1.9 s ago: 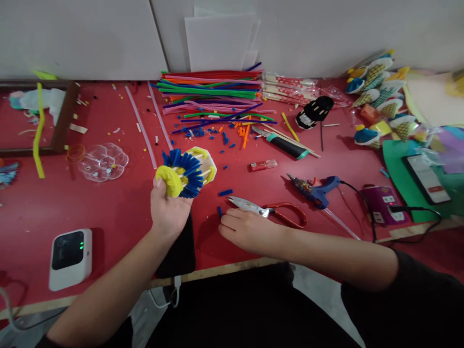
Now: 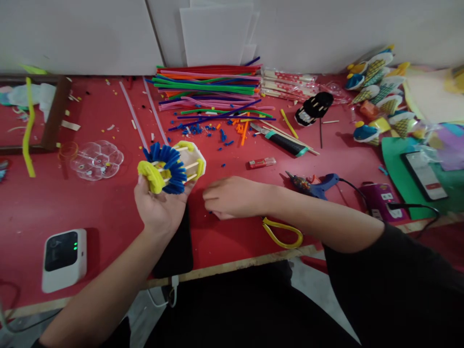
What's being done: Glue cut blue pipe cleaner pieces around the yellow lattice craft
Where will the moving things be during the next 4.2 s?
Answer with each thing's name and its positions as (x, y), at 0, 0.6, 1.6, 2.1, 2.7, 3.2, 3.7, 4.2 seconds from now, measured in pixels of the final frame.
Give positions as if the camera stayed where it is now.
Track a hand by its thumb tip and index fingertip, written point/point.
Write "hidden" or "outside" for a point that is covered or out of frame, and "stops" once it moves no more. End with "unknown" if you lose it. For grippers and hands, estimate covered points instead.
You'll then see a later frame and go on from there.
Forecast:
yellow lattice craft with blue fringe: (170, 168) (169, 166) (191, 175) (207, 190) (200, 187) (215, 193) (213, 203) (217, 196)
red lighter: (262, 162) (262, 162) (262, 181) (263, 193) (273, 181) (268, 184) stops
left hand: (136, 168)/(161, 162) (139, 166)/(161, 164) (171, 178)/(177, 172) (207, 211)/(190, 166) (190, 203)/(193, 177) (177, 199)/(212, 187) (185, 183)/(219, 194) (181, 184)/(213, 187)
right hand: (212, 212)/(213, 211) (212, 209)/(216, 213) (258, 166)/(249, 163) (263, 199)/(248, 190) (252, 190)/(250, 187) (246, 193)/(241, 195) (244, 192)/(244, 200) (242, 191)/(243, 198)

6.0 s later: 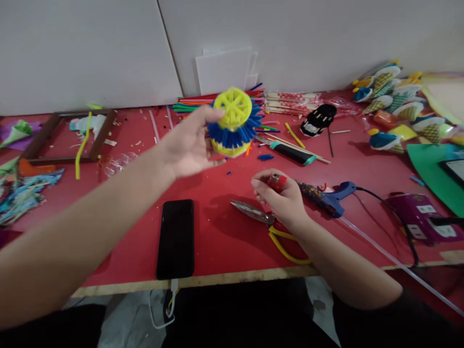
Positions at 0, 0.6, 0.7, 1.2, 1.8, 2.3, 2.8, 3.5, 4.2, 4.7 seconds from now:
yellow lattice craft with blue fringe: (233, 123) (244, 172) (239, 183) (226, 168) (222, 165) (230, 170) (230, 171) (230, 172) (230, 173) (226, 173)
red lighter: (277, 181) (277, 174) (273, 177) (262, 176) (257, 191) (254, 189) (251, 189) (259, 184) (261, 187) (265, 178)
left hand: (211, 114)/(235, 126) (232, 160)/(239, 169) (232, 161)/(239, 174) (213, 158)/(222, 163) (196, 158)/(213, 165) (212, 164)/(222, 168) (214, 164)/(223, 168) (215, 165)/(223, 167) (216, 167)/(225, 167) (205, 165)/(221, 164)
right hand: (250, 181)/(255, 183) (255, 180)/(268, 190) (253, 183)/(265, 192) (251, 181)/(255, 191) (257, 190)/(250, 193) (249, 194)/(259, 192) (246, 196)/(256, 192) (251, 190)/(262, 188) (252, 194)/(263, 189) (252, 183)/(260, 179)

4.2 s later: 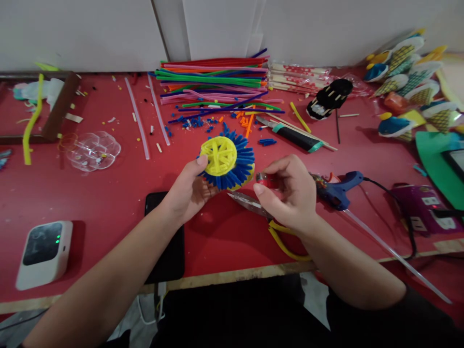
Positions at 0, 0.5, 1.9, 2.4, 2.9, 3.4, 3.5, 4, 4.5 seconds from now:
yellow lattice craft with blue fringe: (226, 160) (221, 161) (225, 163) (224, 164) (225, 166) (224, 166) (223, 161) (221, 168) (223, 170)
red lighter: (264, 179) (271, 168) (259, 190) (254, 189) (255, 189) (261, 173) (266, 166) (257, 188) (253, 195)
left hand: (209, 153)/(220, 154) (195, 150)/(215, 150) (210, 157)/(220, 158) (212, 157)/(221, 162) (212, 156)/(222, 160) (210, 157)/(220, 158) (208, 155)/(218, 156) (207, 162)/(209, 164) (212, 161)/(210, 160)
right hand: (253, 187)/(267, 181) (255, 173)/(263, 169) (251, 195)/(260, 189) (249, 197)/(258, 191) (250, 194)/(260, 189) (254, 179)/(264, 177) (256, 173)/(266, 171) (250, 194)/(258, 188) (249, 202)/(256, 197)

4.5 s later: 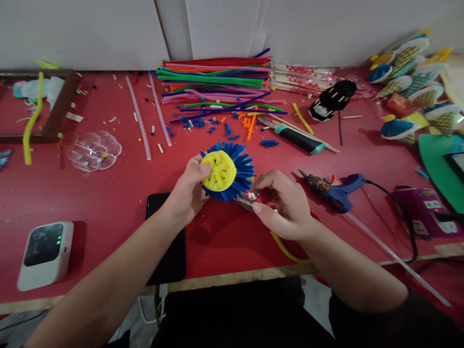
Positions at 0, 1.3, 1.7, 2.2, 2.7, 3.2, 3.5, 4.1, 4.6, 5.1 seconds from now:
yellow lattice craft with blue fringe: (225, 172) (225, 172) (224, 172) (224, 174) (223, 177) (225, 179) (224, 179) (225, 182) (237, 169) (226, 170)
red lighter: (256, 197) (258, 193) (256, 192) (256, 192) (260, 188) (258, 190) (259, 187) (269, 175) (280, 170) (294, 179)
left hand: (215, 163)/(213, 162) (211, 161)/(203, 157) (208, 161)/(204, 157) (211, 161)/(205, 155) (216, 162)/(207, 154) (217, 164)/(209, 153) (215, 164)/(209, 154) (211, 164)/(209, 147) (217, 173)/(214, 154) (217, 181)/(202, 141)
right hand: (251, 205)/(259, 200) (249, 199)/(260, 192) (250, 199)/(259, 192) (251, 197)/(260, 192) (253, 194)/(260, 189) (252, 198)/(261, 192) (252, 192)/(261, 188) (250, 179)/(259, 187) (257, 173)/(267, 182) (266, 177)/(272, 180)

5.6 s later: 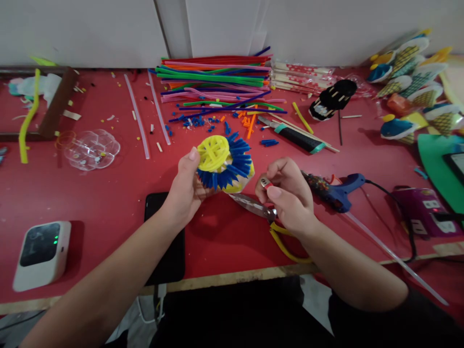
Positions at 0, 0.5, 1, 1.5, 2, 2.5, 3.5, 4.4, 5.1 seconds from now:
yellow lattice craft with blue fringe: (224, 162) (227, 166) (229, 168) (230, 170) (226, 172) (229, 179) (224, 164) (226, 166) (213, 160)
red lighter: (267, 186) (262, 184) (262, 182) (263, 182) (274, 165) (275, 167) (265, 183) stops
left hand: (199, 142)/(209, 151) (206, 148)/(208, 157) (209, 151)/(208, 157) (209, 154)/(208, 156) (201, 148)/(211, 154) (200, 158)/(213, 152) (200, 156)/(198, 154) (201, 155)/(201, 153) (198, 155)/(204, 143)
right hand: (267, 187)/(270, 185) (258, 185)/(273, 186) (259, 185)/(274, 188) (258, 185)/(273, 185) (255, 168)/(264, 175) (255, 173)/(265, 182) (260, 185)/(270, 181) (255, 187)/(270, 189) (256, 184)/(270, 184)

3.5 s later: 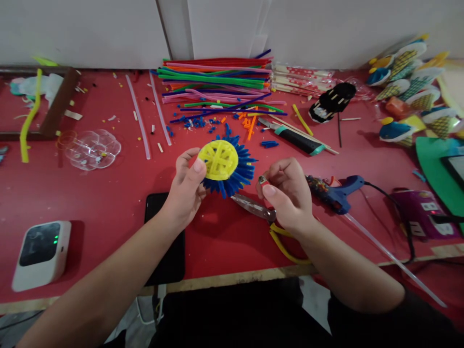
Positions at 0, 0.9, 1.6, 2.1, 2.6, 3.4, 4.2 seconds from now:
yellow lattice craft with blue fringe: (225, 165) (227, 167) (213, 161) (218, 158) (223, 163) (223, 163) (220, 173)
red lighter: (265, 184) (261, 183) (263, 182) (258, 184) (255, 190) (267, 174) (269, 193)
left hand: (201, 157)/(199, 155) (203, 156)/(202, 154) (199, 156)/(205, 144) (205, 155)/(206, 153) (217, 161)/(207, 151) (212, 162)/(207, 151) (205, 165)/(195, 143)
right hand: (261, 186)/(271, 182) (255, 188)/(271, 190) (257, 185)/(270, 185) (250, 190)/(263, 186) (247, 198)/(269, 195) (262, 178)/(274, 182) (265, 199)/(268, 188)

